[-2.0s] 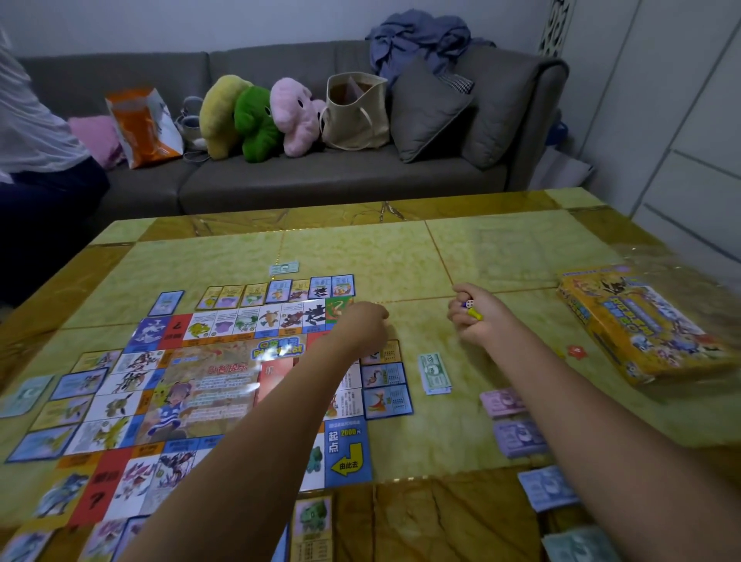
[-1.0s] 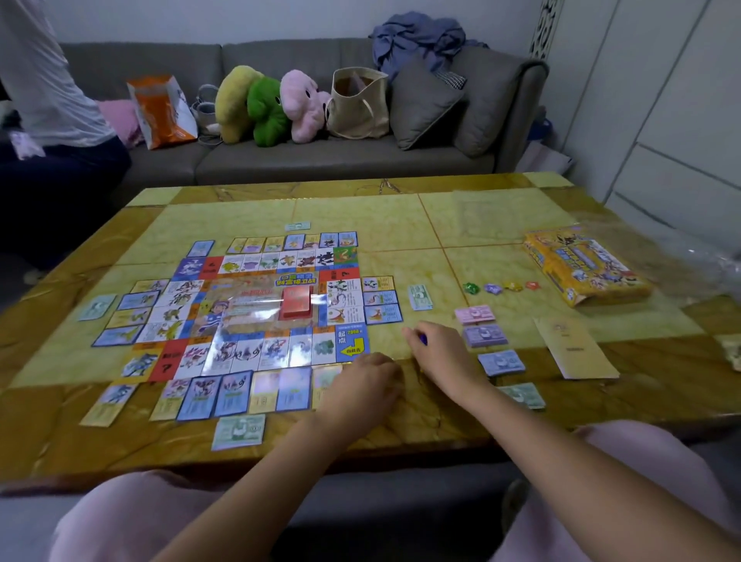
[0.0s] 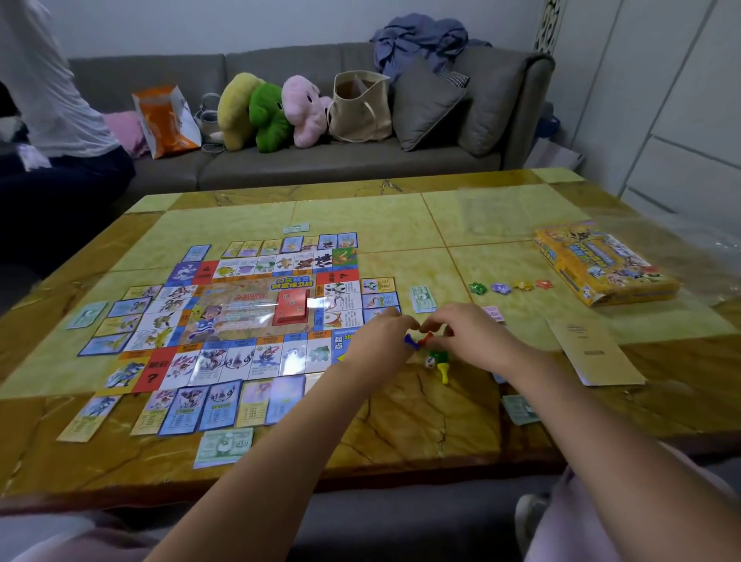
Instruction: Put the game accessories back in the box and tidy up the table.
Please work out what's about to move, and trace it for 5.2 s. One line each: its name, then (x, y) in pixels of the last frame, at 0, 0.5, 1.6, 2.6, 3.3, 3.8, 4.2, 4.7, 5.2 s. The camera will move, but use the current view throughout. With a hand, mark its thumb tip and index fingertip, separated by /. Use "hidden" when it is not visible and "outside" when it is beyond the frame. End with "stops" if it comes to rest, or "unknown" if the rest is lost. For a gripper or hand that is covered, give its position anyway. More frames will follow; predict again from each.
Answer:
blue game pawn: (411, 341) (359, 309) (346, 333) hidden (342, 330) stops
red game pawn: (426, 337) (425, 319) (352, 332) hidden (353, 329) stops
green game pawn: (440, 357) (440, 357) (440, 357) (440, 357) (439, 353) (385, 312) (337, 341) stops
yellow game pawn: (443, 372) (443, 372) (443, 372) (443, 372) (447, 394) (451, 346) (385, 330) (348, 344) (348, 340)
left hand: (413, 339)/(417, 320) (355, 314)/(356, 313) (338, 334)/(341, 326) (370, 323)/(365, 313) (444, 358)/(442, 348) (391, 322)/(384, 314) (333, 338)/(335, 334) (341, 347)/(339, 341) (341, 345)/(334, 341)
right hand: (424, 340)/(418, 328) (428, 316)/(420, 316) (350, 334)/(350, 329) (412, 340)/(414, 331) (444, 408)/(457, 395) (442, 351)/(456, 349) (388, 339)/(389, 332) (354, 354)/(358, 345) (353, 348)/(359, 343)

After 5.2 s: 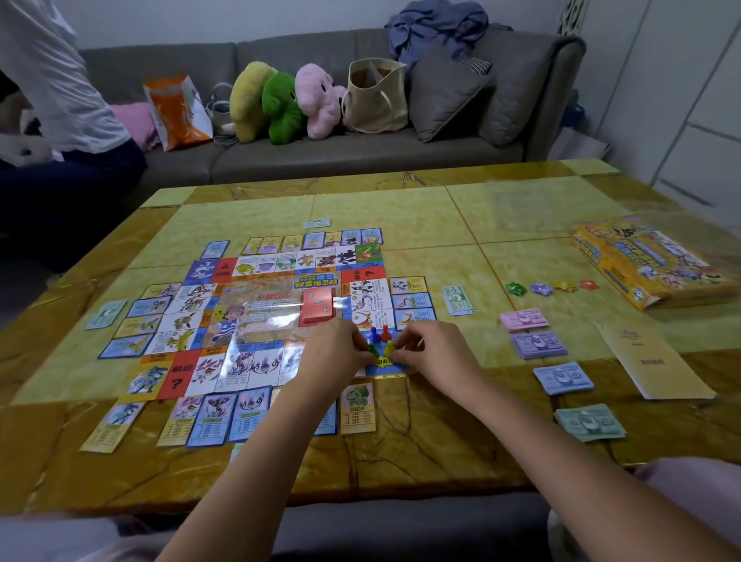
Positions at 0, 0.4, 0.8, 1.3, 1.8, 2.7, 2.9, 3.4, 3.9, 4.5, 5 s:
small white die: hidden hidden hidden hidden hidden (400, 353) (380, 361) (379, 366) (376, 362) (382, 357) hidden
left hand: (374, 351)/(366, 346) (375, 346)/(367, 343) (375, 349)/(365, 346) (377, 350)/(363, 346) (406, 368)/(401, 362) (347, 366)/(345, 360) (347, 364)/(346, 359) (344, 363)/(345, 363) (342, 361)/(345, 362) (342, 361)/(346, 361) (399, 322)/(392, 307)
right hand: (388, 354)/(393, 349) (386, 348)/(392, 345) (387, 350)/(393, 347) (385, 348)/(394, 348) (459, 378)/(458, 356) (395, 357)/(395, 347) (379, 368)/(379, 354) (375, 369)/(386, 360) (366, 366)/(384, 359) (377, 351)/(393, 352) (457, 343)/(478, 337)

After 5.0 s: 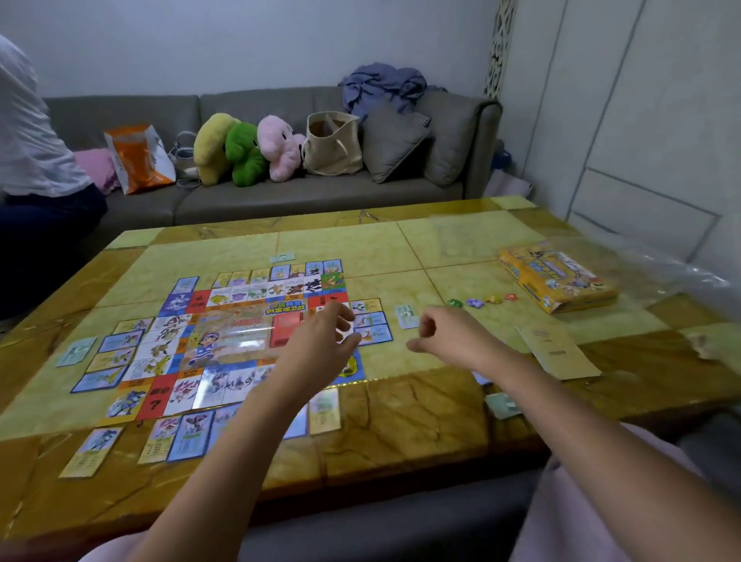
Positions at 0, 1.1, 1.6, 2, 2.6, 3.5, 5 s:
orange board game box: (557, 278) (557, 278) (553, 275) (549, 273) (547, 275) (549, 274) (646, 254)
clear plastic tray: (465, 238) (465, 238) (465, 238) (465, 238) (456, 242) (448, 243) (586, 329)
left hand: (359, 330)/(353, 319) (559, 304)/(549, 284) (511, 261)/(505, 258) (469, 264)/(460, 250) (458, 255)/(448, 244) (400, 263)/(406, 262) (528, 307)/(522, 309)
right hand: (406, 344)/(422, 338) (592, 281)/(616, 268) (580, 282)/(586, 279) (583, 278)/(582, 277) (548, 283)/(579, 292) (552, 289)/(590, 285) (669, 274)/(662, 275)

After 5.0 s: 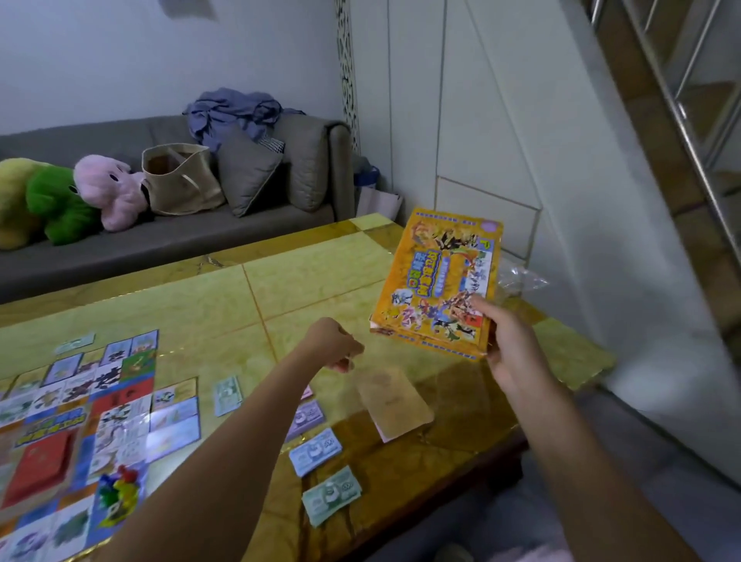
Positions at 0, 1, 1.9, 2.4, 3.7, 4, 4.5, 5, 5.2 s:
orange board game box: (440, 282) (349, 296) (321, 294) (320, 283) (290, 259) (300, 275) (327, 290) (351, 249) (355, 259)
left hand: (357, 352)/(349, 358) (294, 303)/(309, 318) (259, 291)/(268, 296) (237, 286)/(267, 283) (305, 296)/(335, 302) (299, 314)/(315, 324) (318, 322)/(323, 334) (329, 286)/(325, 259) (325, 245)/(356, 255)
right hand: (465, 299)/(462, 299) (427, 316)/(434, 291) (379, 336)/(386, 320) (415, 284)/(423, 291) (322, 327)/(327, 310) (365, 289)/(360, 265) (384, 272)/(388, 232) (423, 250)/(425, 239) (440, 249)/(441, 250)

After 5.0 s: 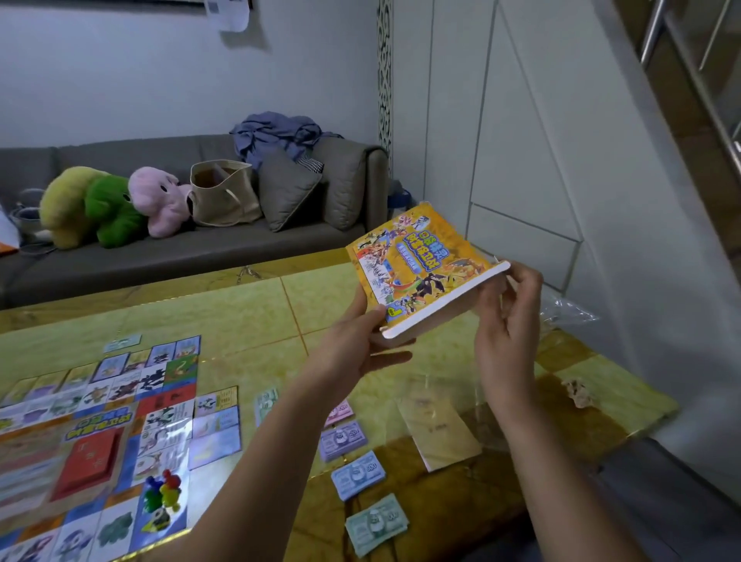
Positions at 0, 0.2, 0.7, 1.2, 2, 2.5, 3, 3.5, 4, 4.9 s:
orange board game box: (424, 271) (431, 280) (415, 281) (345, 293) (346, 301) (354, 307) (341, 325) (349, 327) (353, 325) (361, 334)
clear plastic tray: (457, 409) (457, 409) (457, 409) (457, 409) (458, 386) (480, 415) (480, 415) (480, 415) (480, 415) (482, 421)
yellow instruction booklet: (439, 431) (439, 431) (439, 431) (439, 431) (439, 431) (436, 440) (444, 473) (503, 408) (494, 357) (489, 396)
left hand: (388, 305)/(382, 279) (393, 265)/(417, 277) (402, 284)/(412, 294) (312, 293)/(331, 309) (312, 301)/(329, 315) (317, 308)/(334, 325) (303, 322)/(319, 340) (313, 322)/(328, 342) (318, 320)/(333, 341) (334, 329)/(348, 347)
right hand: (492, 277)/(492, 265) (508, 277)/(508, 278) (481, 284)/(484, 289) (478, 378)/(488, 346) (503, 371)/(498, 357) (436, 497)/(423, 428) (455, 526)/(434, 502) (531, 392)/(523, 374) (502, 380)/(494, 356) (531, 412)/(563, 433)

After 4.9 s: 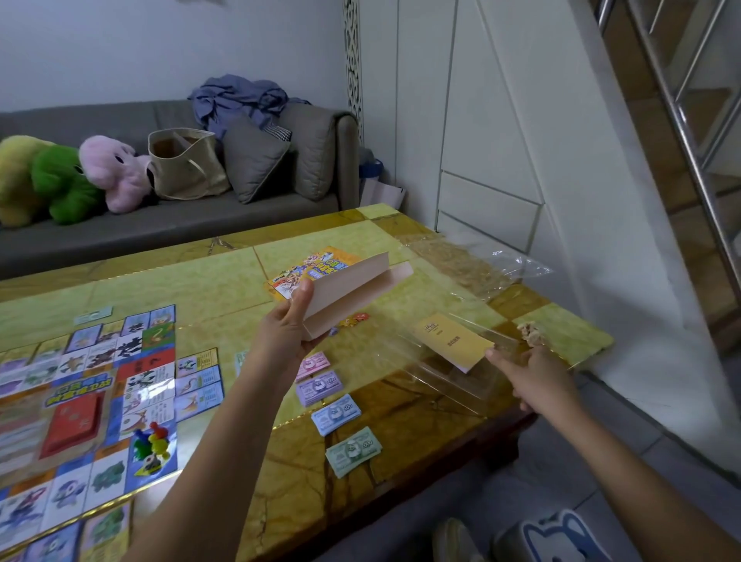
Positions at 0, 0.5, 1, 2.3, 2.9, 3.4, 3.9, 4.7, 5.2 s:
orange board game box: (332, 285) (333, 281) (324, 281) (324, 283) (313, 285) (334, 295) (328, 295) (318, 297) (320, 254)
clear plastic tray: (446, 362) (454, 362) (452, 343) (430, 328) (426, 315) (438, 311) (431, 306) (427, 300) (423, 293)
yellow instruction booklet: (453, 341) (458, 349) (463, 339) (432, 323) (427, 311) (429, 307) (426, 302) (419, 296) (411, 291)
left hand: (306, 280)/(321, 299) (305, 278)/(320, 295) (318, 273)/(329, 294) (351, 284)/(346, 321) (345, 281)/(344, 323) (344, 282)/(361, 308) (333, 283)/(344, 299) (324, 277)/(337, 295) (344, 263)/(344, 294)
right hand: (488, 351)/(516, 367) (507, 369)/(509, 380) (510, 336)/(501, 343) (483, 317)/(483, 316) (484, 297)/(500, 294) (479, 289)/(493, 274) (480, 291)/(504, 270) (466, 293)/(497, 268) (468, 292)/(501, 254)

